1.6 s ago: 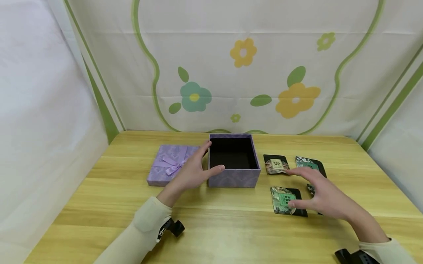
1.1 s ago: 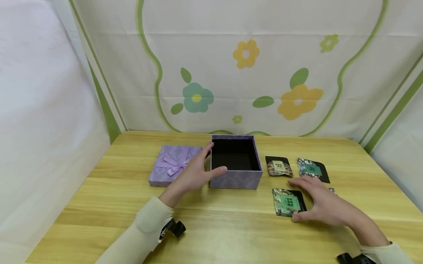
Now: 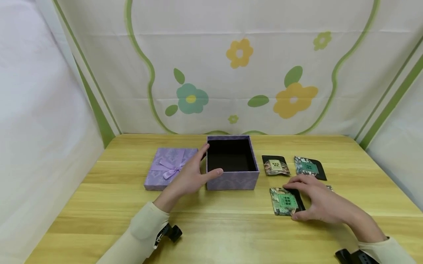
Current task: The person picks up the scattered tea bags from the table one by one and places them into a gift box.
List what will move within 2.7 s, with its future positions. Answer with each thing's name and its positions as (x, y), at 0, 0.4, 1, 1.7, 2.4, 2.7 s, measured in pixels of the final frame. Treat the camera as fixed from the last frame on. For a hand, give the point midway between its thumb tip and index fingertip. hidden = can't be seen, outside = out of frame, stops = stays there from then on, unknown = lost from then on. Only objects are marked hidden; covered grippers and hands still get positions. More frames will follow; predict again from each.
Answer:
tea bag with light green label: (287, 201) (287, 201) (286, 193) (284, 162) (264, 145) (255, 144)

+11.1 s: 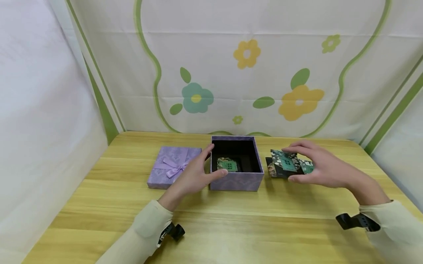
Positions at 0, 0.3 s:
dark tea bag with teal label: (287, 164) (278, 160)
right hand: (286, 165) (276, 160)

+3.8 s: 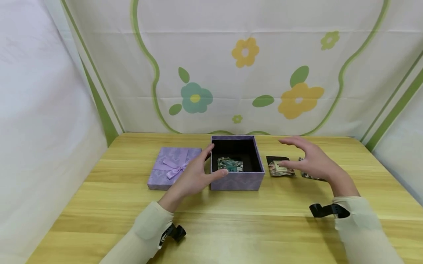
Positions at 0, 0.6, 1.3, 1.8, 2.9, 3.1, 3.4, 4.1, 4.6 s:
tea bag with yellow label: (280, 166) (280, 166) (278, 167) (278, 166) (278, 162) (278, 158) (276, 154) (274, 150) (268, 147)
right hand: (280, 152) (281, 158) (280, 166) (279, 165) (278, 162) (278, 159) (277, 155) (274, 151) (269, 150)

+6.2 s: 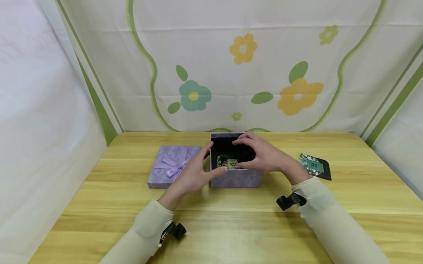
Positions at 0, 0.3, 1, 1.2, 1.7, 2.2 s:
right hand: (235, 155) (242, 153) (282, 153) (293, 157) (312, 164) (314, 168)

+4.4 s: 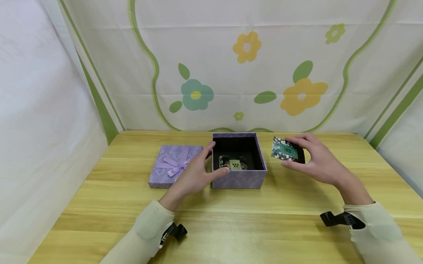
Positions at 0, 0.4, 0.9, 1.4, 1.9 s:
dark tea bag with teal label: (288, 151) (283, 151) (275, 150) (245, 150) (240, 156)
right hand: (285, 152) (279, 152) (270, 150) (242, 151) (237, 156)

